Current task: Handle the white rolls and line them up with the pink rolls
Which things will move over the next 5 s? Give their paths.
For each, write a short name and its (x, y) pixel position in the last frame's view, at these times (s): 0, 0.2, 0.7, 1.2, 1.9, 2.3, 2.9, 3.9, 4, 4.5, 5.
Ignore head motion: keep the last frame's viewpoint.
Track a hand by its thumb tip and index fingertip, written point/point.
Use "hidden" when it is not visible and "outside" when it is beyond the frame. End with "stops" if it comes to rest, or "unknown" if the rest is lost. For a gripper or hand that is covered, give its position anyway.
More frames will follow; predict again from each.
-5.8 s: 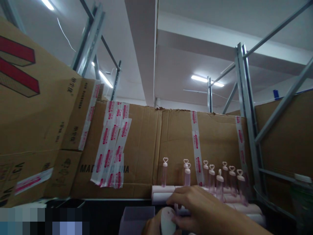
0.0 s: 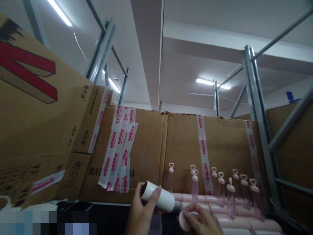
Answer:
white roll: (158, 197) (146, 187) (145, 187) (146, 210) (147, 221) (148, 222) (147, 222) (159, 228) (158, 229) (159, 230) (161, 226)
pink round cap: (185, 221) (168, 214) hidden hidden hidden hidden hidden hidden hidden outside outside
left hand: (159, 186)/(152, 189) (148, 176)/(142, 179) (145, 180)/(141, 181) (142, 210)/(140, 201) (137, 222)/(138, 212) (136, 222)/(138, 216) (137, 230)/(141, 212) outside/(154, 223) outside/(154, 224) outside/(155, 223) outside/(157, 221)
right hand: (184, 210)/(186, 217) (167, 207)/(169, 208) (159, 202)/(163, 183) (155, 221)/(154, 205) (159, 226)/(155, 212) (161, 222)/(157, 217) (170, 206)/(167, 205) (174, 234)/(169, 222) outside/(169, 224) outside/(169, 226) outside/(172, 221)

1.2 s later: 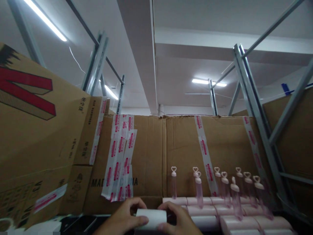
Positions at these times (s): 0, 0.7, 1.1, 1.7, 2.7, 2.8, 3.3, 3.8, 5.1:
white roll: (152, 219) (154, 231) (154, 232) (153, 232) outside outside outside (168, 234) outside
left hand: (147, 220)/(145, 211) (143, 233)/(143, 222) (142, 233)/(143, 226) outside/(146, 222) outside/(160, 232) outside/(161, 233) outside/(162, 232) outside/(163, 230) outside/(157, 229)
right hand: (161, 230)/(159, 213) outside/(161, 220) (168, 230)/(163, 226) (175, 213)/(172, 212) outside/(176, 229) outside/(175, 232) outside/(176, 234) outside/(178, 229) outside/(172, 227)

